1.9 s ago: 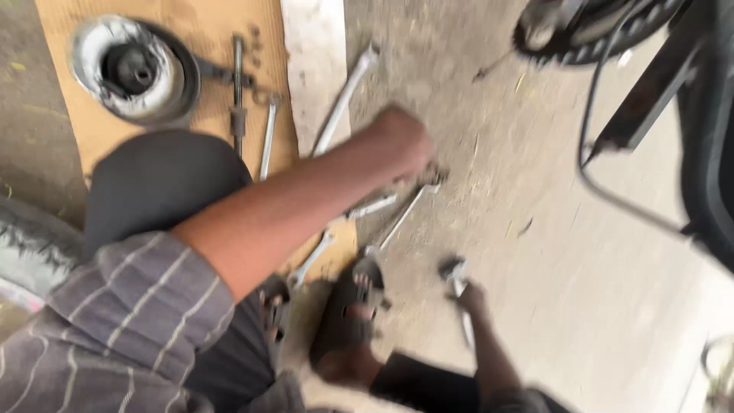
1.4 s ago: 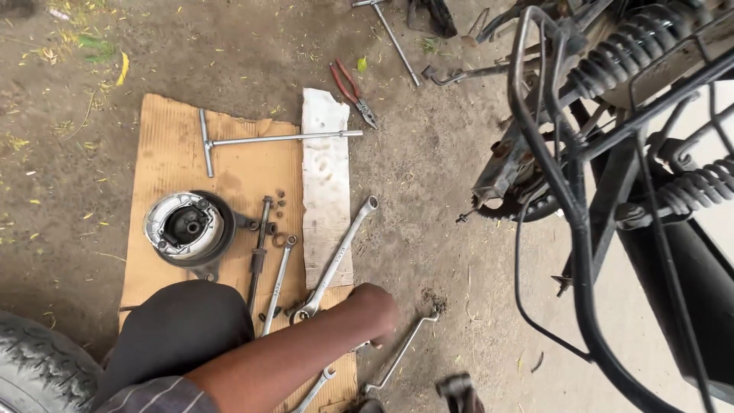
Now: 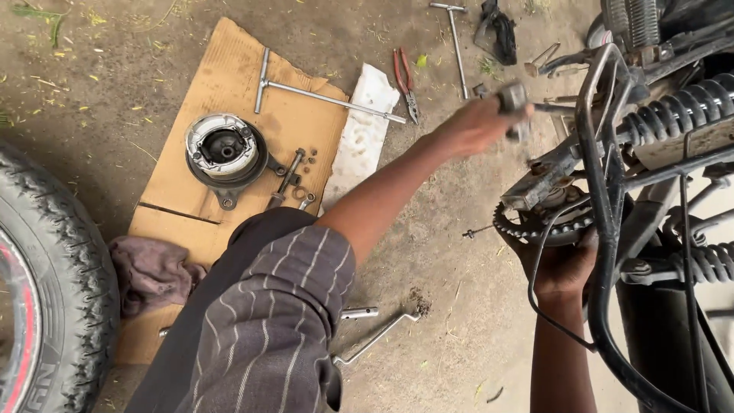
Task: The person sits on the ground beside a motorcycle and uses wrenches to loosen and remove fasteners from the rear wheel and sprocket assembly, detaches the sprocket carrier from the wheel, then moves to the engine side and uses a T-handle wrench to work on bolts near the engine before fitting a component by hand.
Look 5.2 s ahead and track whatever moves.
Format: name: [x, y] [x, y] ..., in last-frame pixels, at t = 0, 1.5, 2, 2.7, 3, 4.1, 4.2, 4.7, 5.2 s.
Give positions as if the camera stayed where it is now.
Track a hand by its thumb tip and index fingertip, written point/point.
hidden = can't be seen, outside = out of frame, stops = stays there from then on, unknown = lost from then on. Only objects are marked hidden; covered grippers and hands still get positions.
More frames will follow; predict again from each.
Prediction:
metal-handled hammer: [510, 112] [415, 143] [312, 200] [284, 395] stops
rear sprocket with carrier hub: [548, 220] [431, 257] [422, 260] [324, 216] [81, 217] outside outside outside outside
left hand: [532, 119]/[516, 125] [400, 153]/[396, 126] [341, 160]/[341, 135] [315, 265]/[313, 188] outside outside outside outside outside
right hand: [598, 223]/[566, 190] [460, 253]/[439, 242] [474, 276]/[436, 246] [372, 209]/[319, 183] [183, 206]/[76, 200] outside/[40, 270] outside/[1, 288] outside outside

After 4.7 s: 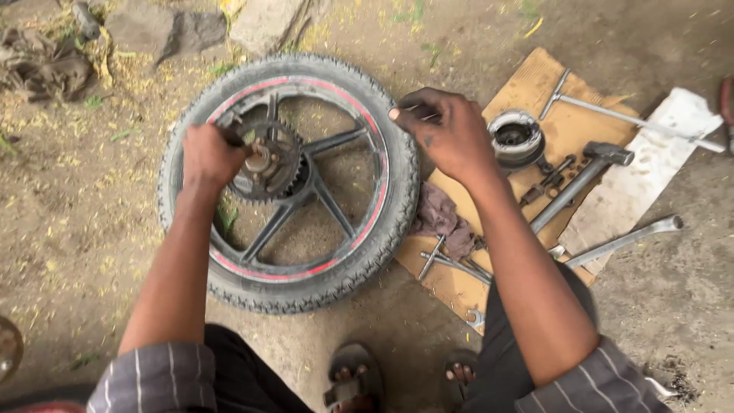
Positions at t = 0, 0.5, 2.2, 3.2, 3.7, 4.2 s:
small metal chain adjuster: [429, 116] [345, 114] [372, 130] [509, 252] [523, 221] [523, 221]
left hand: [252, 151]/[240, 143] [261, 155]/[254, 149] [351, 312]/[346, 314] [286, 263]/[284, 259] unknown
right hand: [397, 114]/[408, 104] [337, 118]/[324, 106] [361, 121]/[358, 120] [514, 235]/[515, 232] [491, 226]/[489, 217] [489, 197]/[491, 187]

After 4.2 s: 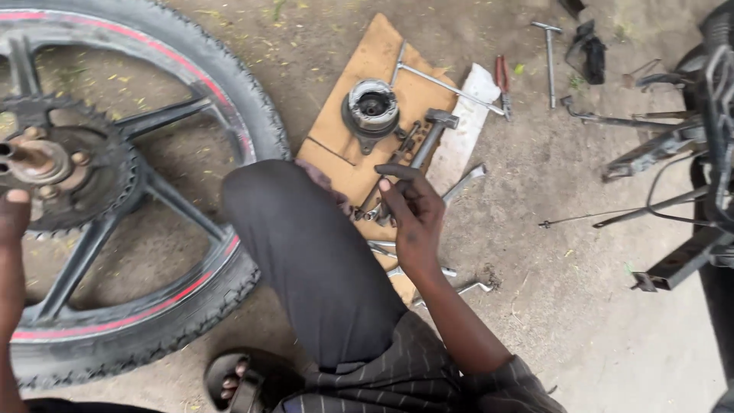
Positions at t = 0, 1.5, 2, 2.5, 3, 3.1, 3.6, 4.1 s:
rear sprocket with carrier hub: [52, 163] [40, 167] [36, 175] [51, 150] [81, 145] [85, 138] [90, 136] [66, 147]
left hand: [25, 211]/[28, 217] outside outside outside [14, 96]/[17, 93] [40, 83]/[41, 78] [54, 81]/[57, 74] outside
right hand: [382, 184]/[380, 172] [96, 113]/[92, 97] [103, 125]/[102, 125] [98, 159]/[136, 138] [102, 170]/[149, 182] [105, 164]/[122, 188] [102, 165]/[164, 193] [103, 176]/[146, 182]

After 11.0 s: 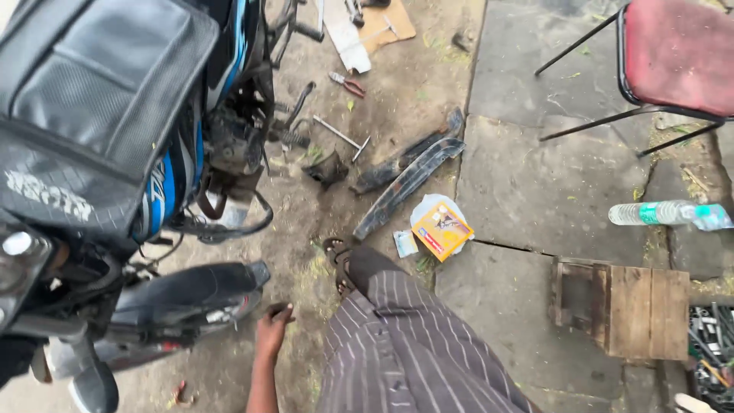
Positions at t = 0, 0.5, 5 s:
left hand: [290, 306]/[287, 303] [286, 312]/[287, 311] [193, 278]/[186, 277]
right hand: [466, 328]/[461, 326] [467, 309]/[465, 303] [372, 134]/[367, 131]

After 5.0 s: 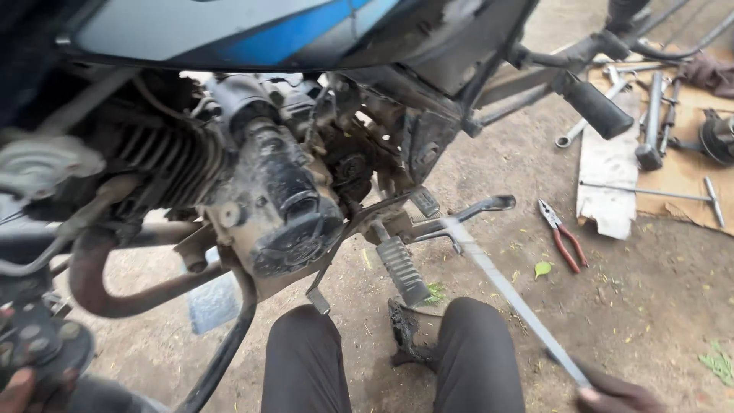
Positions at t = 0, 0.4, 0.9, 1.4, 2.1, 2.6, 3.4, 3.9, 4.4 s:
T-handle socket wrench: [518, 305] [440, 266] [442, 260] [450, 252] [416, 261] [411, 274] [409, 276] [409, 268] [419, 260]
left hand: [27, 372]/[36, 353] [32, 378]/outside [36, 383]/outside [35, 378]/outside [53, 360]/outside unknown
right hand: [576, 386]/[563, 361] [479, 309]/[456, 293] [486, 302]/[457, 290] [507, 287]/[484, 286] [444, 319]/[439, 269] [431, 322]/[430, 275] [428, 322]/[423, 276] [437, 323]/[427, 269] [465, 310]/[438, 262]

